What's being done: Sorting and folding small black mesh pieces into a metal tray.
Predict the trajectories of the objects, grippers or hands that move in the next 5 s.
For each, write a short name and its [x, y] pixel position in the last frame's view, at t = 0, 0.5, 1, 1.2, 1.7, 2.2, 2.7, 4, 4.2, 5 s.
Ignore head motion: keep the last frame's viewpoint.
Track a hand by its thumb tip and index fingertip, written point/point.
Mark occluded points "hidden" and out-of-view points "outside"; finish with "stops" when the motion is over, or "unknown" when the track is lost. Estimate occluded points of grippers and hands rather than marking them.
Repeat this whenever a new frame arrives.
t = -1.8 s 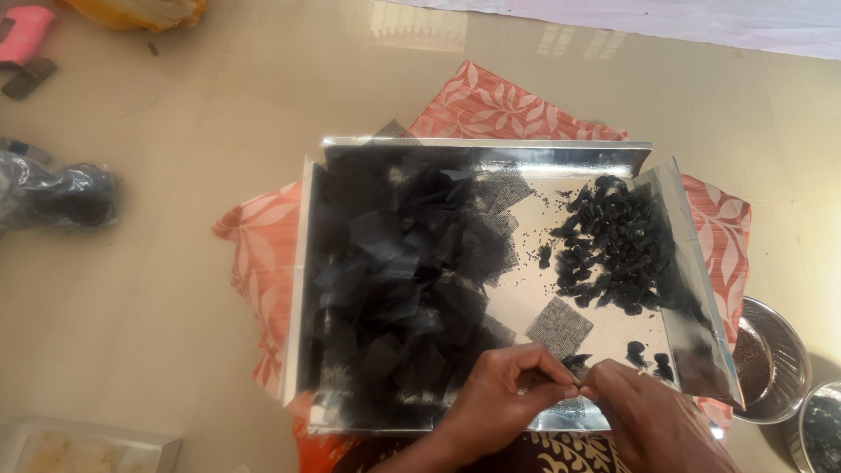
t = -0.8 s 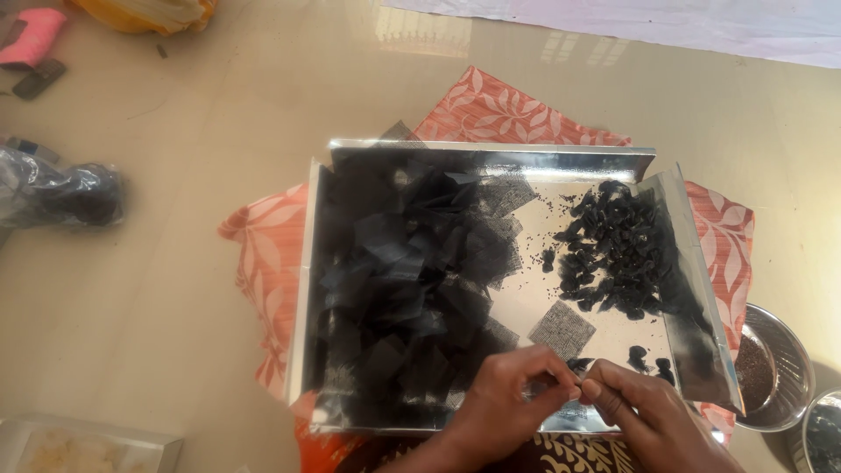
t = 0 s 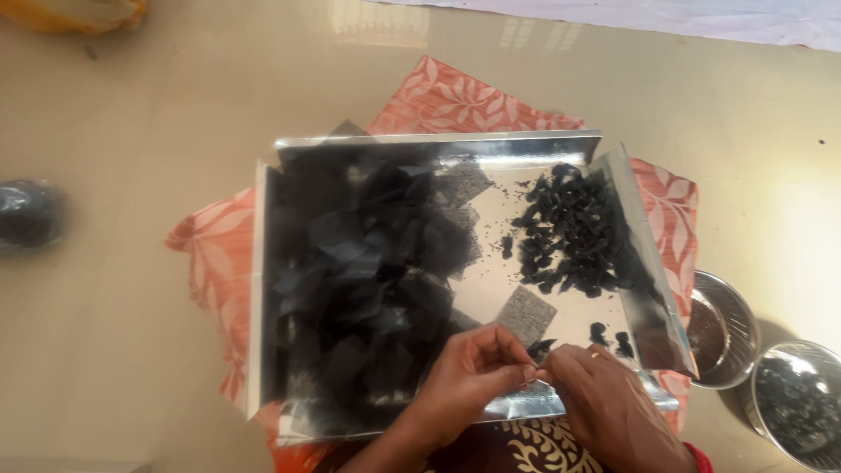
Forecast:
black mesh square: [526, 315] [526, 315] [526, 315] [526, 315] [525, 318] [502, 324] [517, 345] [528, 337] [526, 337] [511, 340]
left hand: [531, 373]/[525, 365] [540, 381]/[537, 369] [518, 365]/[523, 360] [514, 364]/[524, 360] [497, 341]/[493, 314] [492, 333]/[502, 327] [510, 350]/[527, 326] [507, 343]/[522, 343] stops
right hand: [555, 387]/[558, 377] [546, 371]/[560, 394] [599, 309]/[590, 306] [581, 298]/[580, 284] [550, 323]/[557, 318] [543, 403]/[522, 384] [537, 344]/[530, 317] [690, 319]/[681, 314] [684, 318]/[678, 314] [698, 338]/[698, 330]

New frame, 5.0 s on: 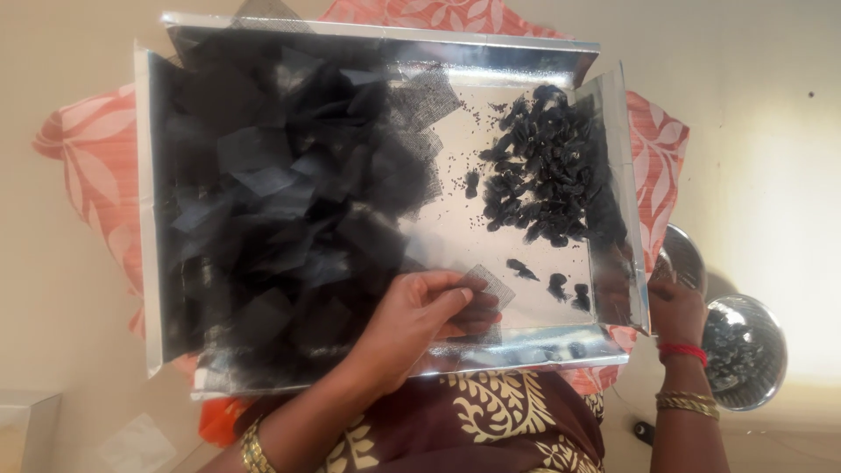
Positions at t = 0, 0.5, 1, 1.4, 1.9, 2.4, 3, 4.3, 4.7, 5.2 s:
black mesh square: [482, 294] [483, 293] [467, 294] [465, 298] [469, 294] [476, 294] [474, 304] [468, 306] [474, 291] [479, 291]
left hand: [467, 292]/[489, 292] [470, 287]/[491, 288] [467, 291]/[491, 295] [466, 292]/[488, 301] [465, 293]/[488, 293] [465, 292]/[487, 293] [469, 304]/[494, 308] [460, 308]/[475, 304] [467, 306]/[469, 291] [477, 314]/[477, 290]
right hand: [649, 291]/[651, 284] [642, 273]/[620, 262] [490, 304]/[479, 288] [483, 306]/[477, 290] [490, 299]/[480, 283] [727, 244]/[737, 231] [502, 308]/[485, 292] [491, 321]/[480, 301] [494, 310]/[483, 294] [499, 312]/[491, 296]

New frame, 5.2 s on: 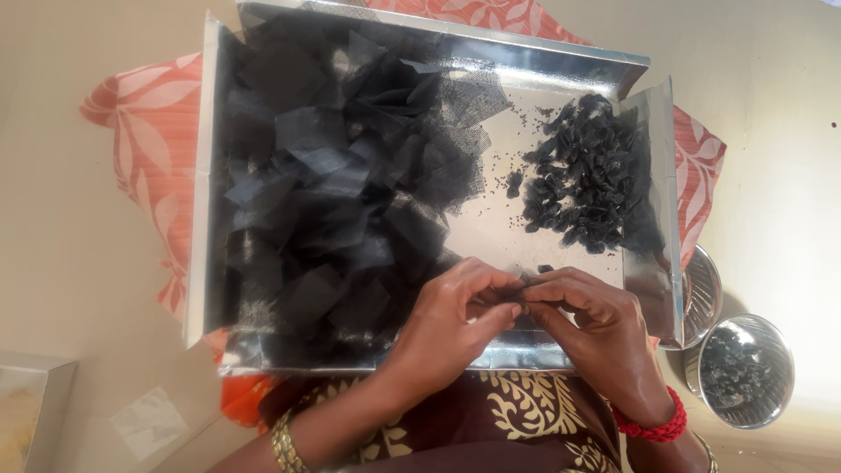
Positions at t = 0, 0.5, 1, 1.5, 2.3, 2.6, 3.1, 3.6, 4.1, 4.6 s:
left hand: [517, 311]/[516, 288] [509, 300]/[504, 275] [521, 312]/[519, 273] [523, 307]/[522, 291] [512, 293]/[517, 284] [511, 294]/[508, 291] [512, 293]/[519, 282] stops
right hand: [533, 311]/[526, 295] [527, 313]/[518, 288] [534, 299]/[529, 284] [541, 310]/[532, 294] [529, 303]/[531, 285] [527, 300]/[527, 280] [530, 305]/[531, 285] [538, 291]/[535, 276] [532, 296]/[530, 282] [535, 307]/[522, 292]

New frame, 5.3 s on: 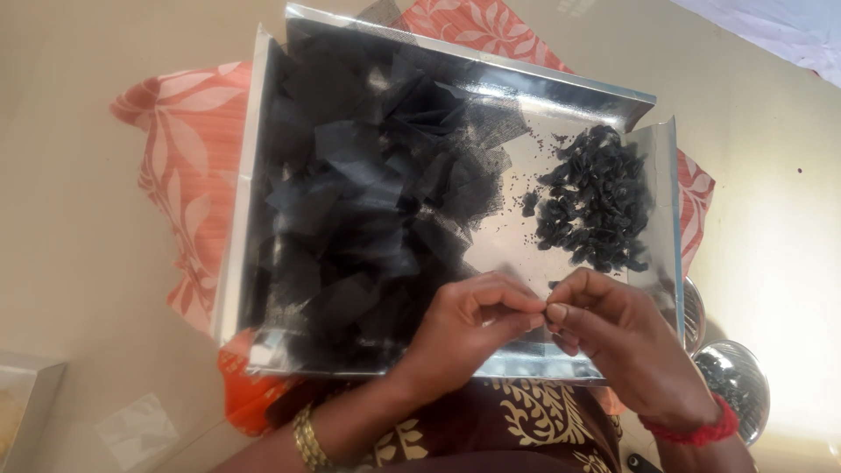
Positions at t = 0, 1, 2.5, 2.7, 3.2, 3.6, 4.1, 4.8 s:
black mesh square: [547, 317] [546, 314] hidden hidden [529, 337] [534, 338] hidden hidden
left hand: [535, 323]/[544, 309] [542, 334]/[536, 326] [540, 353]/[529, 333] [541, 349]/[528, 335] [525, 333]/[514, 317] [535, 349]/[522, 344] [545, 337]/[553, 299] [531, 321]/[541, 307]
right hand: [559, 310]/[555, 314] [547, 316]/[548, 304] [544, 380]/[512, 328] [548, 351]/[527, 302] [539, 349]/[549, 280] [540, 346]/[534, 297] [594, 293]/[597, 239] [531, 182]/[532, 153]

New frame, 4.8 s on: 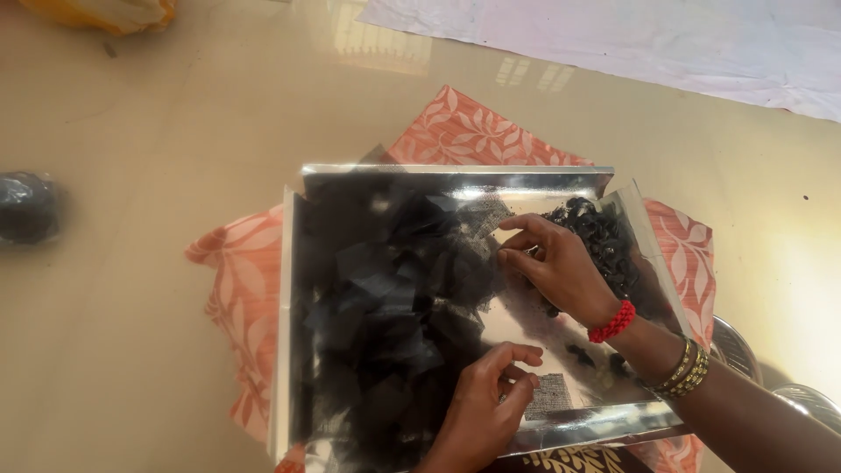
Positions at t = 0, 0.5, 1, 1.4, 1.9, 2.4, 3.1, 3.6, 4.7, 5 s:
black mesh square: [489, 267] [564, 290] [538, 358] [540, 384] [544, 382] [535, 375] [538, 376] [525, 371] [540, 380] [542, 378]
curled black mesh square: hidden [553, 295] [526, 315] stops
left hand: [531, 379]/[540, 364] [522, 358]/[521, 337] [520, 357]/[525, 350] [531, 366]/[537, 369] [534, 370]/[543, 361] [527, 372]/[540, 365] [537, 377]/[550, 370] [523, 376]/[544, 372] stops
right hand: [504, 254]/[502, 229] [599, 311]/[589, 282] [570, 367]/[562, 335] [693, 348]/[695, 344] [675, 378]/[670, 382] [666, 386]/[671, 376] [573, 378]/[555, 367] [559, 370]/[539, 361] [718, 356]/[718, 346] [767, 313]/[768, 296]

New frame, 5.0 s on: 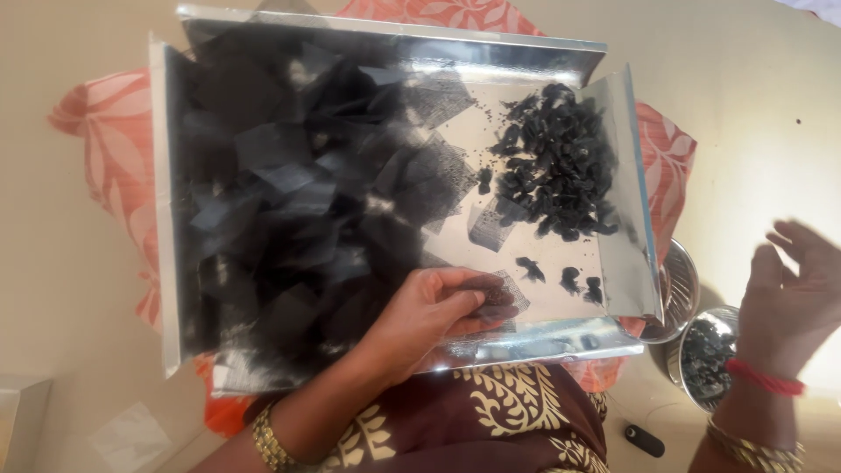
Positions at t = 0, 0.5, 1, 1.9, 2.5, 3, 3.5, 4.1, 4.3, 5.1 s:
black mesh square: [498, 297] [489, 297] [482, 298] [492, 280] [502, 275] [499, 291] [497, 291] [501, 297] [504, 303] [501, 307]
left hand: [480, 294]/[505, 286] [478, 295]/[505, 287] [473, 295]/[485, 287] [479, 298]/[480, 281] [482, 287]/[494, 272] [490, 294]/[494, 275] [487, 294]/[490, 284] [491, 295]/[494, 290] [494, 301]/[500, 294] [493, 307]/[497, 300]
right hand: [764, 246]/[771, 227] [520, 318]/[500, 289] [504, 310]/[493, 292] [496, 303]/[495, 272] [523, 289]/[517, 273] [513, 300]/[505, 286] [513, 293]/[497, 280] [510, 302]/[503, 287] [511, 313]/[506, 293] [517, 330]/[503, 306]

